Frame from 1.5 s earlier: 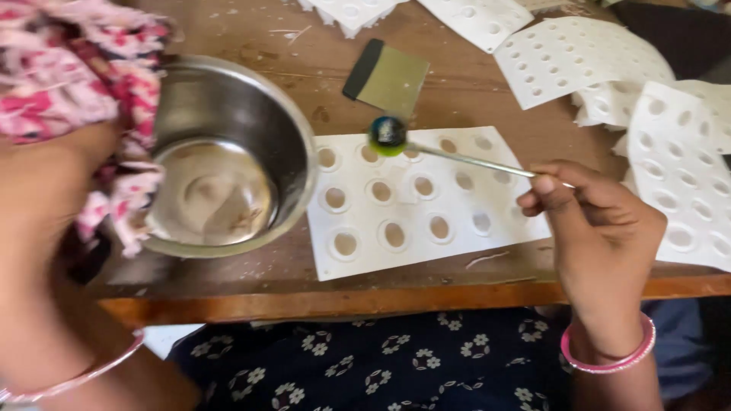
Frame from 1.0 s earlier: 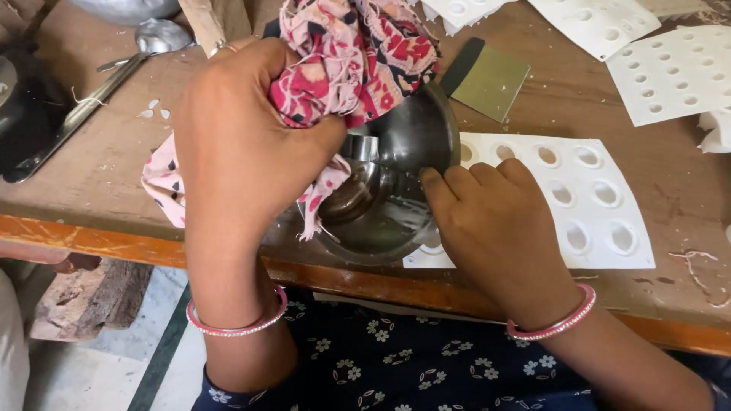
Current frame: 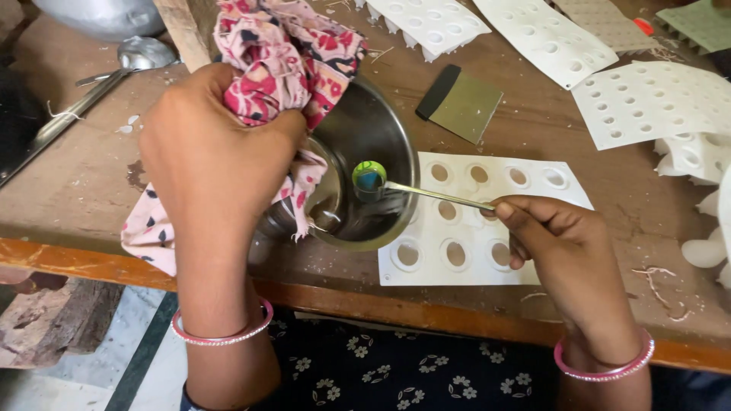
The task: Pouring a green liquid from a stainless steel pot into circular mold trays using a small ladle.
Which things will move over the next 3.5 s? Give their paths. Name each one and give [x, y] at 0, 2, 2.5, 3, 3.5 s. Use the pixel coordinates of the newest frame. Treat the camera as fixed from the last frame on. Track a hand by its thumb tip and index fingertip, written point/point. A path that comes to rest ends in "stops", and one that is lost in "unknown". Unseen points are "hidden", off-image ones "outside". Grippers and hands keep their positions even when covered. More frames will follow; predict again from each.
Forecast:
stainless steel pot: [348, 169] hidden hidden hidden [352, 197]
pink patterned cloth: [280, 71] hidden hidden hidden [315, 97]
small steel ladle: [417, 191] [590, 218] [583, 227] [572, 198] [370, 211]
right hand: [504, 211]/[489, 214] [661, 263]/[658, 255] [653, 270]/[655, 262] [644, 252]/[635, 242] [405, 224]/[401, 204]

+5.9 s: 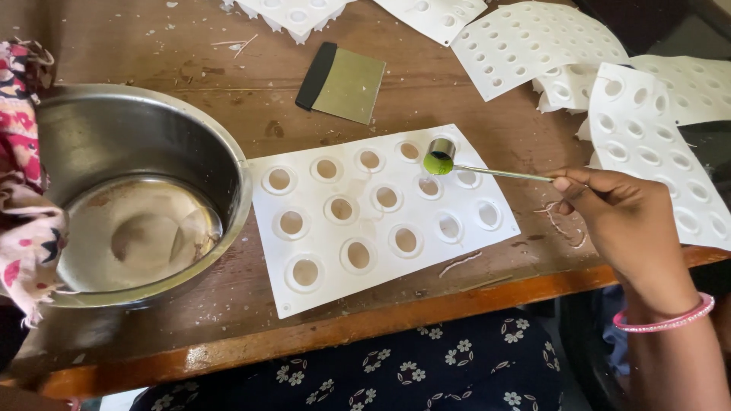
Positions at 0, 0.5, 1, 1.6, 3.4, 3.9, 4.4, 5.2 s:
stainless steel pot: hidden hidden [144, 195] [164, 221] [363, 148] hidden hidden [460, 179]
pink patterned cloth: hidden hidden outside [70, 109] [72, 186] hidden hidden [412, 101]
small steel ladle: [480, 170] [479, 177] [485, 137] [186, 226] [486, 213] [469, 240] [480, 231] [520, 220]
right hand: [563, 186]/[559, 176] [560, 192]/[552, 179] [568, 169]/[556, 164] [229, 228]/[223, 213] [561, 246]/[555, 238] [540, 276]/[541, 261] [540, 282]/[540, 266] [579, 283]/[571, 268]

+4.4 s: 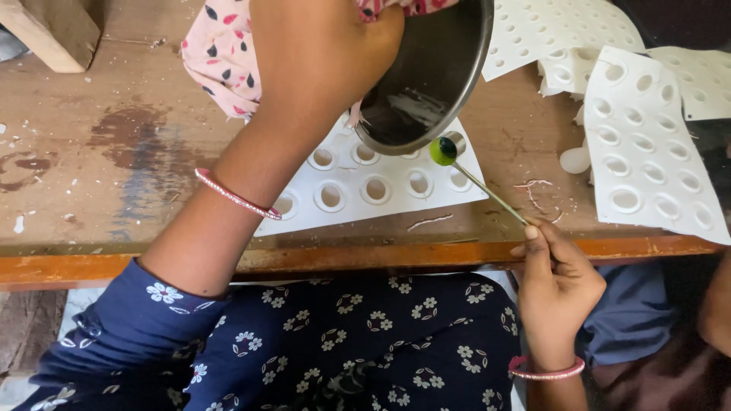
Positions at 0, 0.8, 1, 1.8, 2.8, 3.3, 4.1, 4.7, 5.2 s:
stainless steel pot: hidden [438, 106] [436, 112] [433, 127] [433, 130] [433, 138] [430, 143] [432, 141] [436, 147]
pink patterned cloth: hidden [403, 24] [403, 30] [419, 49] [418, 54] [423, 57] [425, 57] [427, 59] [439, 63]
small steel ladle: [477, 183] [511, 175] [511, 173] [513, 171] [509, 171] [500, 173] [491, 171] stops
right hand: [528, 233]/[531, 219] [565, 235]/[561, 223] [564, 235]/[561, 224] [564, 232]/[562, 220] [561, 233]/[558, 222] [550, 233]/[549, 219] [543, 228]/[540, 216] stops

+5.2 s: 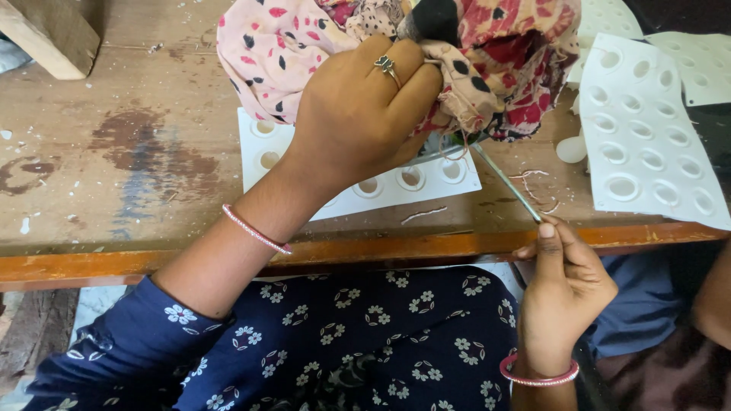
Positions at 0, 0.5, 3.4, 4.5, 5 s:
stainless steel pot: [436, 146] [438, 150] [85, 94] stops
pink patterned cloth: [434, 59] [436, 62] [20, 192] [206, 261] [226, 255]
small steel ladle: [499, 174] [505, 168] [152, 86] stops
white 15-cavity mold tray: [365, 180] [365, 180] [368, 161] [363, 155] [384, 156]
left hand: [417, 102]/[418, 89] [432, 105]/[426, 97] [28, 205]/[38, 208] [241, 190]/[248, 199] [263, 184]/[270, 191]
right hand: [545, 226]/[543, 213] [538, 202]/[537, 189] [469, 121]/[459, 130] [459, 123]/[450, 126] [477, 122]/[466, 126]

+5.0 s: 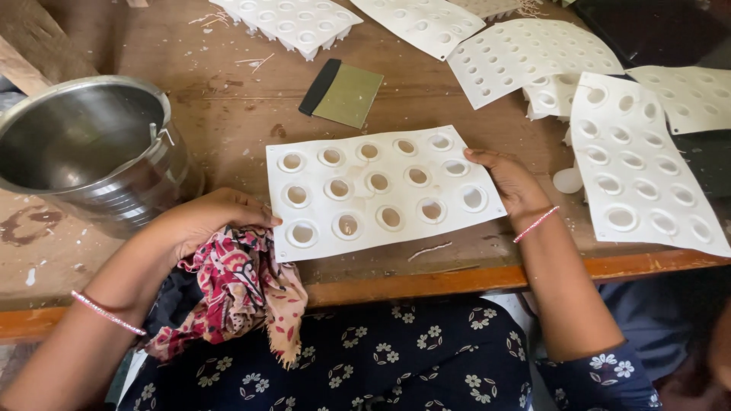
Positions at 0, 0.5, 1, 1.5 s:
pink patterned cloth: [234, 291] [264, 276] [295, 260] [298, 260]
white 15-cavity mold tray: [380, 188] [412, 185] [438, 176] [439, 177]
left hand: [268, 220]/[275, 227] [302, 208]/[308, 214] [334, 194]/[340, 200] [341, 194]/[347, 202]
right hand: [466, 152]/[457, 155] [497, 156]/[484, 158] [524, 150]/[511, 152] [530, 150]/[520, 161]

